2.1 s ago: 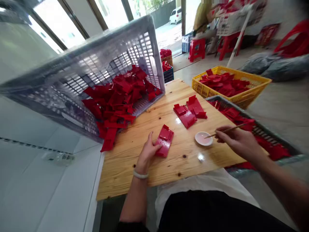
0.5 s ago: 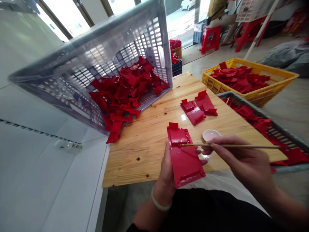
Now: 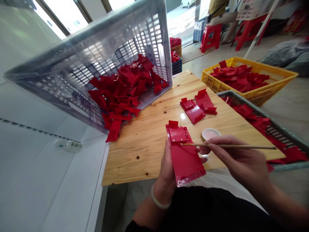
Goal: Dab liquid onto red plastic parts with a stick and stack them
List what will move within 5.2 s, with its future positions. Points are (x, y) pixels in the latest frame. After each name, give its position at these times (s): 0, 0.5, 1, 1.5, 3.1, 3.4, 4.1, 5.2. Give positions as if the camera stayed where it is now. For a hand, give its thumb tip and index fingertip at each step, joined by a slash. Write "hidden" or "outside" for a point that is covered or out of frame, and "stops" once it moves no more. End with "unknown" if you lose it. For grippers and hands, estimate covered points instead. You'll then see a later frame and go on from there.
thin wooden stick: (228, 146) (226, 153) (229, 156) (230, 154) hidden (239, 130) (232, 129) (256, 139)
red plastic part: (185, 154) (185, 153) (186, 152) (186, 152) (211, 100) stops
red plastic part: hidden hidden hidden hidden (113, 126) (127, 135) (123, 155) (176, 141)
red plastic part: hidden hidden hidden hidden hidden (129, 122) (143, 127) (142, 129)
left hand: (167, 137)/(196, 143) (169, 138)/(191, 144) (169, 137)/(191, 144) (169, 137)/(192, 145) (119, 128)/(113, 128) (130, 137)/(123, 134) (125, 144)/(127, 141) (163, 135)/(184, 138)
right hand: (209, 145)/(207, 143) (205, 151)/(200, 148) (208, 153)/(200, 149) (209, 152)/(202, 148) unknown

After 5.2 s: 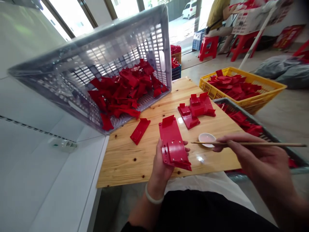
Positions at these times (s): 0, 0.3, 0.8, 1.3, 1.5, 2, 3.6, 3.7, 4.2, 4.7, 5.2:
thin wooden stick: (247, 144) (241, 144) (239, 154) (239, 153) (234, 143) (225, 140) (249, 134) (237, 133) (230, 135) (229, 133) (242, 150)
red plastic part: (174, 143) (179, 149) (181, 148) (181, 148) (180, 148) (179, 148) (197, 105) stops
red plastic part: (140, 131) (140, 131) (140, 131) (140, 131) (140, 131) (140, 131) (141, 131) (141, 132) (154, 133) (168, 142) (179, 148)
left hand: (161, 137)/(182, 141) (169, 144)/(182, 144) (176, 146)/(180, 138) (174, 145)/(179, 140) (170, 143)/(182, 144) (167, 140)/(185, 145) (138, 124)/(136, 125) (142, 128)/(140, 130) (151, 130)/(160, 132) (158, 135)/(177, 141) (170, 142)/(182, 145)
right hand: (228, 141)/(222, 138) (221, 143)/(214, 141) (212, 152)/(206, 147) (211, 152)/(205, 148) (213, 142)/(207, 140) (211, 138)/(206, 141) (234, 136)/(230, 135) (226, 134)/(225, 135) (221, 135)/(222, 138) (221, 133)/(227, 137) (218, 150)/(210, 145)

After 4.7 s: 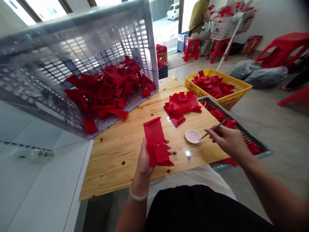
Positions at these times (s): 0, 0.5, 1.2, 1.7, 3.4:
thin wooden stick: (212, 130) (223, 146) (213, 149) (204, 137) outside
red plastic part: (157, 142) (168, 148) (169, 149) (166, 151) (187, 108)
red plastic part: (175, 115) (175, 115) (175, 115) (175, 115) (189, 115)
left hand: (146, 136)/(165, 141) (158, 143)/(171, 145) (161, 144)/(170, 140) (150, 141)/(178, 151) (187, 98)/(187, 101)
right hand: (205, 130)/(210, 133) (203, 148)/(196, 144) (192, 151)/(186, 146) (195, 138)/(189, 138) (294, 115)/(287, 115)

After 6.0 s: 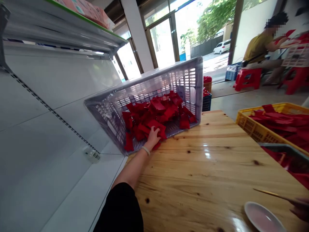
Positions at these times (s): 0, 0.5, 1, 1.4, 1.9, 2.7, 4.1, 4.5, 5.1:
red plastic part: (157, 128) (165, 148) (165, 170) (183, 188) (200, 194) (211, 211) (213, 219) (216, 219) (213, 186)
red plastic part: (144, 130) (150, 147) stops
left hand: (160, 138)/(160, 132) (163, 164)/(160, 160) (173, 183)/(166, 170) (181, 184)/(176, 174) (183, 175)/(202, 188) (197, 194)/(209, 196) (194, 196)/(214, 205) (189, 191)/(223, 216) (204, 168)/(216, 181)

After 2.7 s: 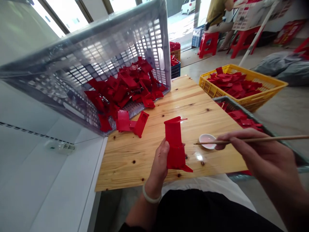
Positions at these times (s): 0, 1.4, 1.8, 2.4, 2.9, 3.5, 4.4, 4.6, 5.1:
thin wooden stick: (251, 140) (225, 139) (217, 139) (237, 132) (232, 134) (229, 135) (252, 135) (248, 143) (226, 147)
red plastic part: (176, 144) (177, 149) (187, 147) (182, 132) (190, 115) stops
red plastic part: (141, 124) (141, 124) (141, 124) (141, 124) (143, 119) (150, 128) (167, 150) (173, 154) (178, 157)
left hand: (167, 140)/(177, 139) (165, 142)/(180, 144) (162, 140)/(185, 147) (173, 122)/(182, 129) (146, 119)/(147, 113) (151, 130)/(149, 123) (157, 136)/(174, 142) (161, 139)/(180, 145) (164, 141)/(188, 150)
right hand: (231, 139)/(224, 137) (209, 138)/(206, 139) (207, 138)/(203, 141) (221, 131)/(216, 131) unknown

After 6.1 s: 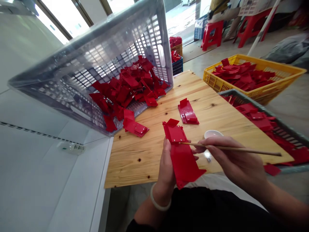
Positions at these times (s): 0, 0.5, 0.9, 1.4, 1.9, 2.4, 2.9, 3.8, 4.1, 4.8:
thin wooden stick: (230, 148) (229, 160) (250, 150) (252, 140) (254, 133) (235, 132) (237, 131) (261, 146) (241, 150) (236, 133)
red plastic part: (182, 153) (183, 153) (178, 133) (182, 113) stops
red plastic part: (137, 129) (137, 129) (137, 129) (137, 129) (138, 130) (157, 129) (167, 133) (179, 143) stops
left hand: (166, 138)/(188, 142) (171, 136)/(180, 136) (169, 123)/(175, 125) (163, 112)/(160, 108) (136, 126)/(136, 126) (147, 129)/(155, 126) (154, 131)/(170, 134) (168, 141)/(184, 142) (171, 142)/(182, 138) (166, 139)/(191, 148)
right hand: (207, 147)/(202, 144) (205, 154)/(196, 148) (221, 147)/(215, 138) unknown

